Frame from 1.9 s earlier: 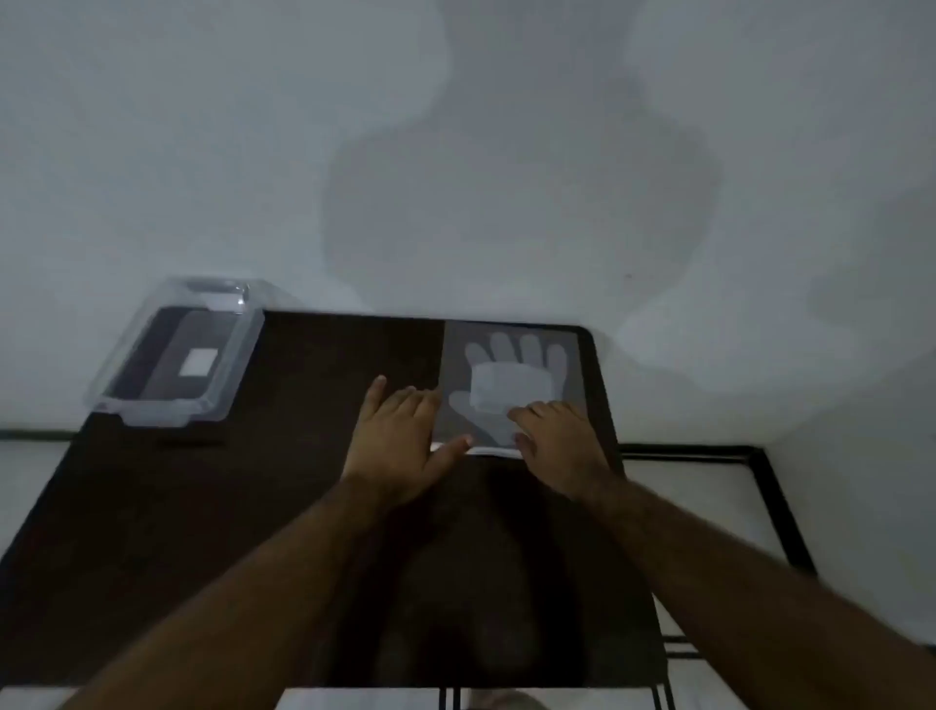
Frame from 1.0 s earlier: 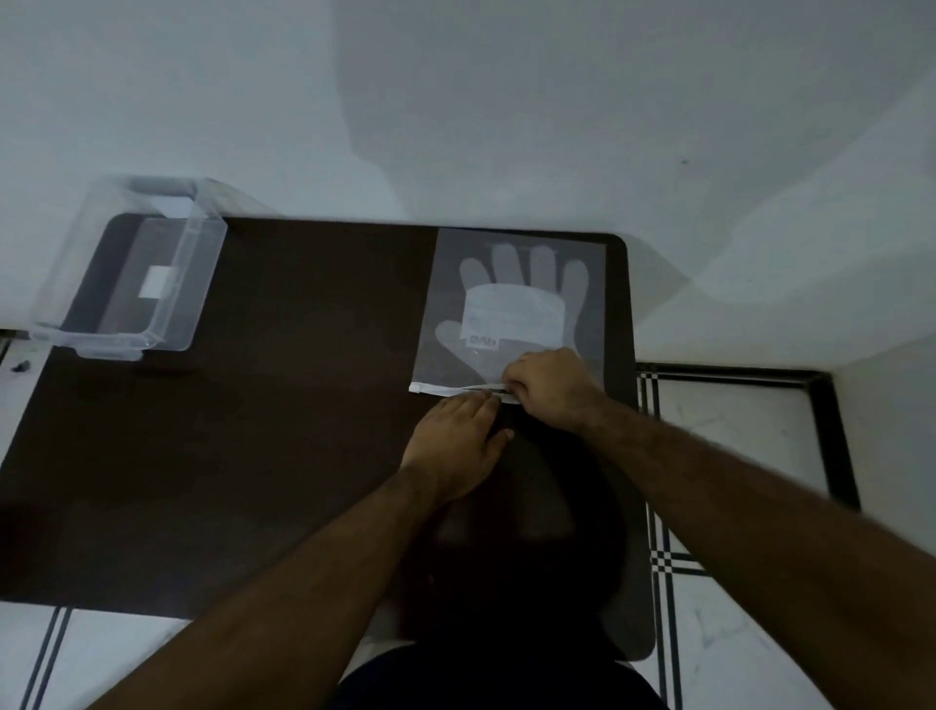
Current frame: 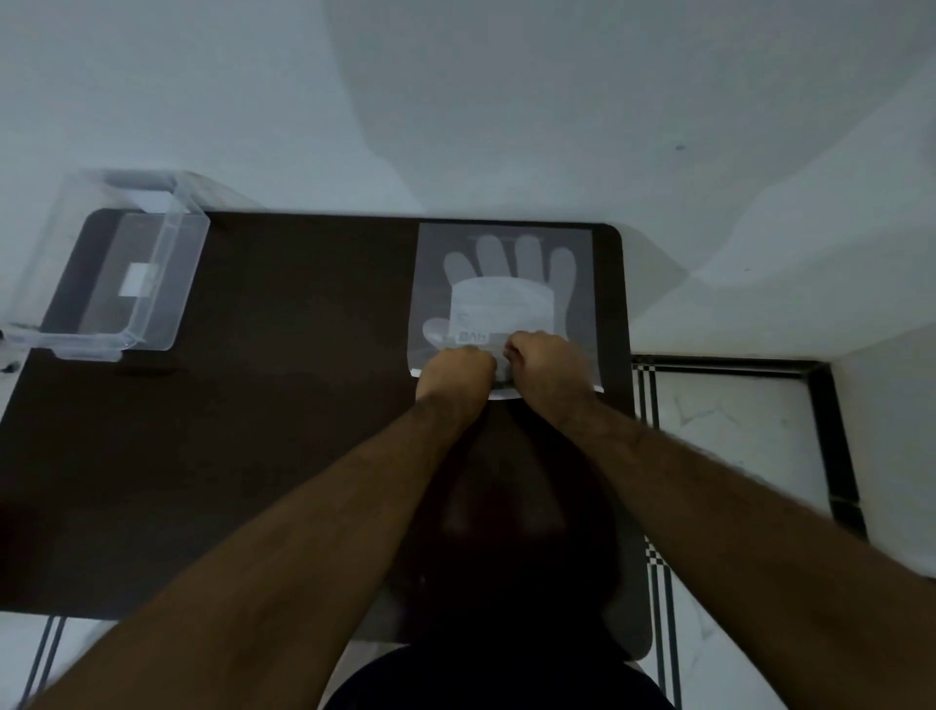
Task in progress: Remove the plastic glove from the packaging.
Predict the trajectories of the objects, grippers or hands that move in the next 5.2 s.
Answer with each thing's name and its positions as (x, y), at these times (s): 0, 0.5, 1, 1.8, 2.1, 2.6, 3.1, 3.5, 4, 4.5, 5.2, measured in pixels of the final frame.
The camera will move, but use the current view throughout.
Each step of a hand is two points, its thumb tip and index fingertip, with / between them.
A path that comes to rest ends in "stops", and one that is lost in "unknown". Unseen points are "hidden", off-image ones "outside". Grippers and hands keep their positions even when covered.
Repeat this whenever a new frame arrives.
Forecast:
clear plastic glove: (502, 310) (504, 310) (489, 332) (485, 465) (460, 504) (450, 515) (447, 526) (446, 527) (442, 522) (441, 526) (440, 533)
clear plastic glove: (502, 310) (504, 310) (489, 332) (486, 464) (461, 503) (452, 513) (449, 523) (449, 522) (445, 517) (445, 523) (447, 543)
left hand: (476, 372)/(479, 376) (481, 366)/(482, 372) (484, 387)/(487, 375) (440, 573)/(442, 563) (410, 605)/(419, 595) (395, 630)/(400, 615) (364, 625)/(364, 593) (357, 604)/(363, 607) (389, 580)/(403, 574) (392, 581)/(402, 573) (430, 609)/(439, 569)
right hand: (510, 346)/(511, 361) (506, 339)/(516, 357) (494, 326)/(498, 307) (487, 352)/(493, 317) (449, 450)/(450, 415) (421, 599)/(437, 576) (393, 631)/(416, 597) (400, 598)/(408, 602) (396, 593)/(399, 589) (409, 576)/(411, 578) (448, 539)/(450, 539)

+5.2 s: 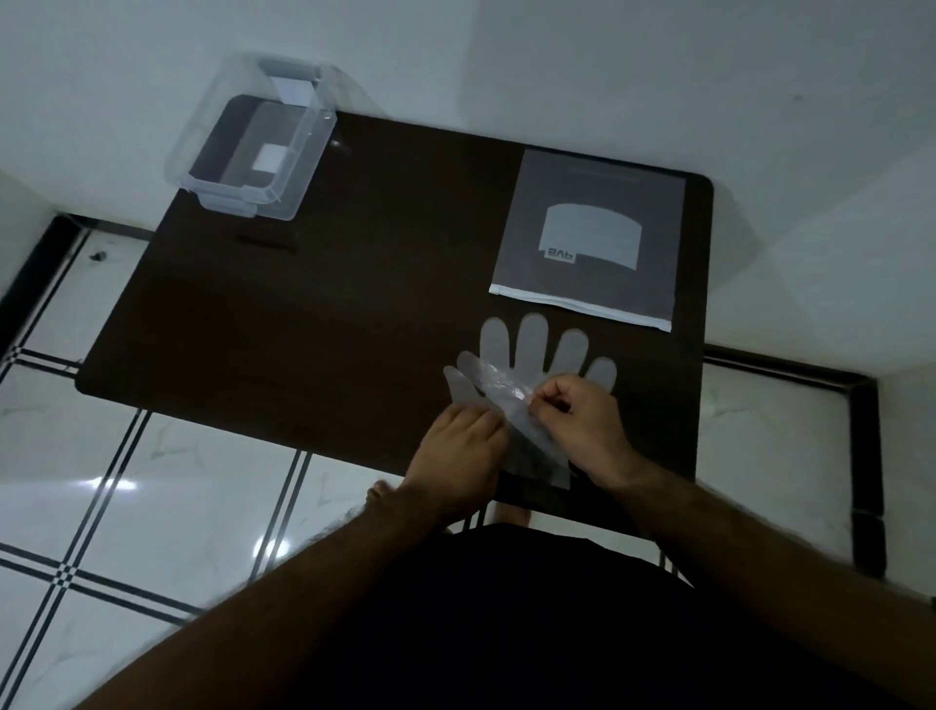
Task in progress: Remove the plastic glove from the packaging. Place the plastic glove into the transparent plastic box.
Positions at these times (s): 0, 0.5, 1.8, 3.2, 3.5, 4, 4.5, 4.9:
clear plastic glove: (518, 403) (537, 379) (654, 180) outside outside outside (238, 108) (249, 135)
clear plastic glove: (519, 417) (511, 420) (534, 370) stops
left hand: (506, 456)/(515, 430) (505, 460)/(516, 432) (589, 131)/(612, 15) outside outside (119, 17)/(136, 11) (219, 148)/(226, 146) (227, 178)/(241, 175)
right hand: (530, 402)/(531, 402) (558, 357)/(559, 354) (620, 47)/(617, 27) outside outside (200, 31)/(200, 26) (259, 143)/(271, 153) (255, 185)/(286, 183)

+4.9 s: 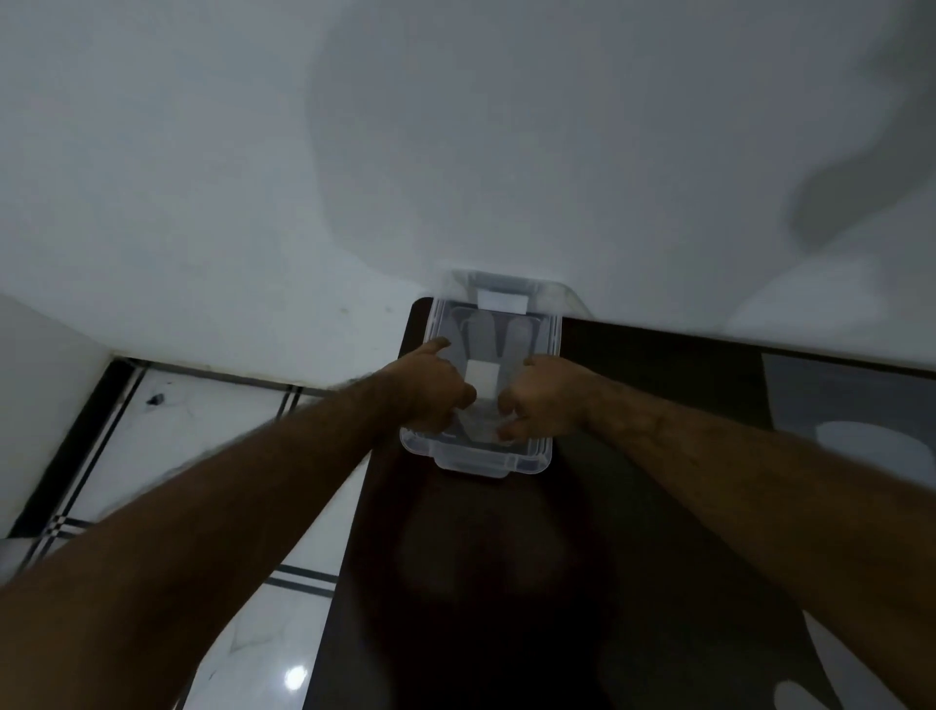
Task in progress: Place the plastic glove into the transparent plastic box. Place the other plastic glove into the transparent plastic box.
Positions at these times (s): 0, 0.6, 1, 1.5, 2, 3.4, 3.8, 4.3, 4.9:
clear plastic glove: (487, 375) (481, 376) (479, 378) (481, 379) (478, 379) (476, 394) stops
clear plastic glove: (797, 697) (797, 697) (797, 697) (797, 697) (797, 697) (797, 697) (852, 702) (852, 706) outside
left hand: (448, 415)/(455, 405) (451, 398)/(440, 389) (451, 376)/(461, 357) (462, 365)/(472, 345) (428, 399)/(424, 387) outside outside outside outside
right hand: (498, 433)/(517, 417) (499, 411)/(505, 391) (494, 413)/(499, 398) (496, 423)/(499, 409) (493, 429)/(496, 418) outside outside outside outside

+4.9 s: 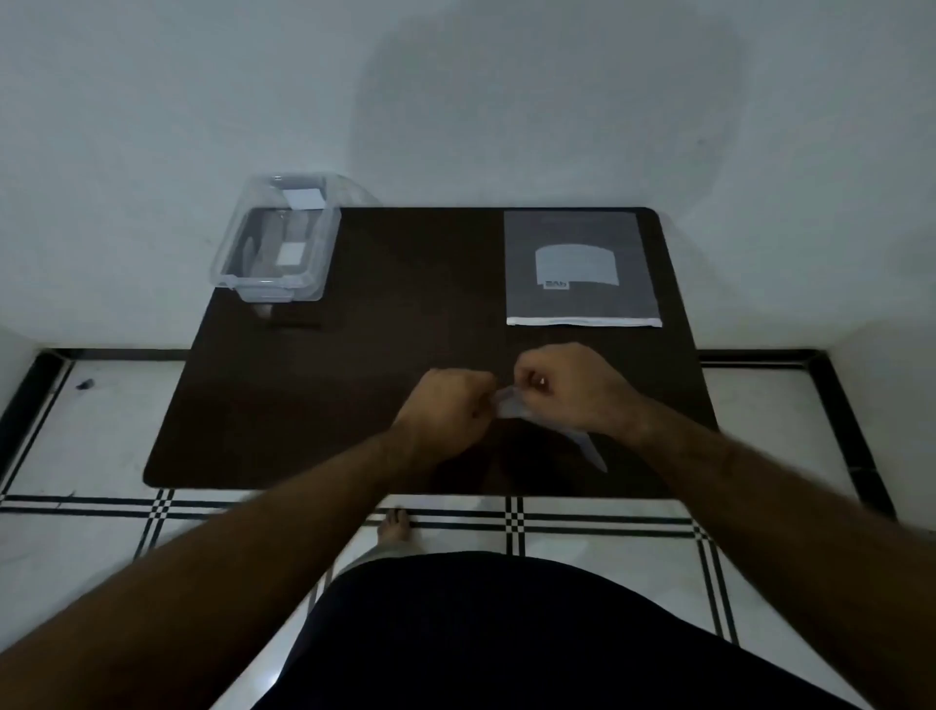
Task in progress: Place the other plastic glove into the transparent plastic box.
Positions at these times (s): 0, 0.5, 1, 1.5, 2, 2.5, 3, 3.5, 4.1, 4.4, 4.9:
clear plastic glove: (548, 422) (345, 275) (258, 174) (206, 111) (266, 174) (280, 231) (281, 242) (291, 245) (290, 248) (280, 244) (276, 241)
left hand: (492, 403)/(495, 404) (274, 222)/(279, 220) (162, 116)/(187, 108) (127, 94)/(141, 91) (214, 220)/(225, 220) (239, 251)/(248, 253) (249, 265)/(256, 262) (276, 255)/(290, 247) (284, 251)/(299, 233) (262, 253)/(258, 252) (259, 268)/(255, 264)
right hand: (519, 396)/(521, 395) (348, 237)/(344, 229) (255, 120)/(260, 122) (227, 91)/(228, 87) (287, 212)/(291, 216) (304, 251)/(313, 256) (294, 282)/(302, 280) (289, 269)/(297, 262) (290, 273)/(300, 263) (292, 274)/(301, 269) (294, 278)/(301, 278)

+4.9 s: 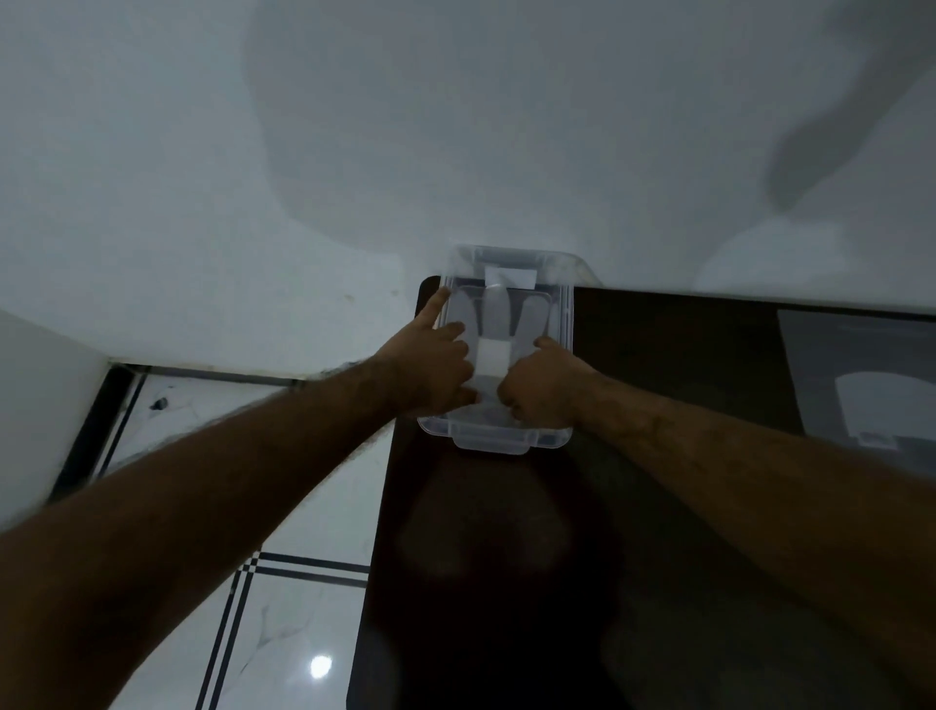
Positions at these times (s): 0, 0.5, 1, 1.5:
left hand: (474, 399)/(452, 378) (478, 412)/(447, 409) (480, 351)/(464, 344) (494, 345)/(481, 328)
right hand: (516, 411)/(515, 402) (523, 418)/(523, 406) (509, 393)/(504, 366) (513, 392)/(514, 365)

